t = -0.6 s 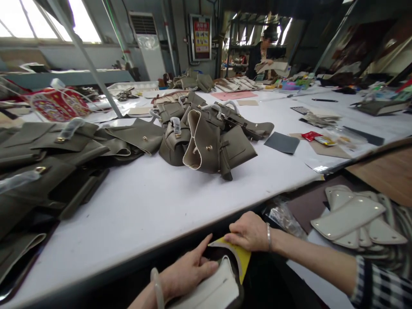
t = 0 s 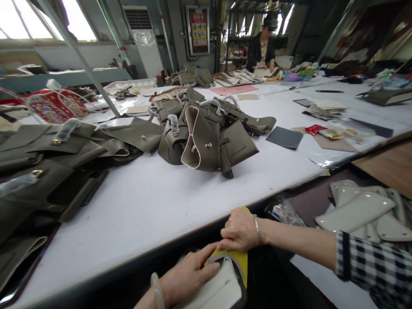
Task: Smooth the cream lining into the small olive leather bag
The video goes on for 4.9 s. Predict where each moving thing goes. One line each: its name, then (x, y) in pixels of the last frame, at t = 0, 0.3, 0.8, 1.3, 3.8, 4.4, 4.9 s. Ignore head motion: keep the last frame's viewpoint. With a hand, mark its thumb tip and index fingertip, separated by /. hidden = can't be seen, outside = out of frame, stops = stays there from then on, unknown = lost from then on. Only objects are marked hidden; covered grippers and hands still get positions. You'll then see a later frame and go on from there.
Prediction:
small olive leather bag with cream lining: (220, 288) (221, 287) (222, 287) (223, 293) hidden hidden outside
yellow notched smoothing tool: (236, 251) (237, 253) (237, 254) (240, 261) outside stops
left hand: (219, 266)/(222, 246) (219, 264)/(223, 249) (220, 266)/(227, 250) (221, 269)/(232, 250) unknown
right hand: (218, 248)/(232, 240) (217, 247)/(232, 240) (218, 248)/(231, 242) (219, 249)/(233, 246) outside/(119, 308) outside outside

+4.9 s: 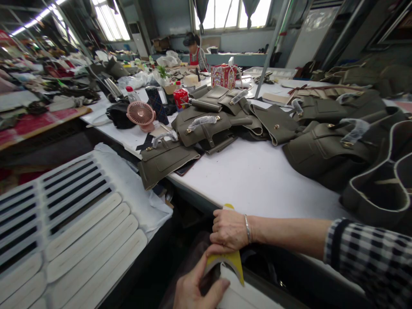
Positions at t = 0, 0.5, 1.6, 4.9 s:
small olive leather bag with cream lining: (250, 292) (247, 293) outside outside
yellow notched smoothing tool: (229, 256) (233, 259) (272, 284) hidden
left hand: (222, 280)/(213, 251) (224, 275)/(223, 258) (222, 272)/(230, 256) (242, 245)/(254, 265)
right hand: (208, 256)/(221, 242) (212, 260)/(224, 245) (260, 251)/(274, 277) unknown

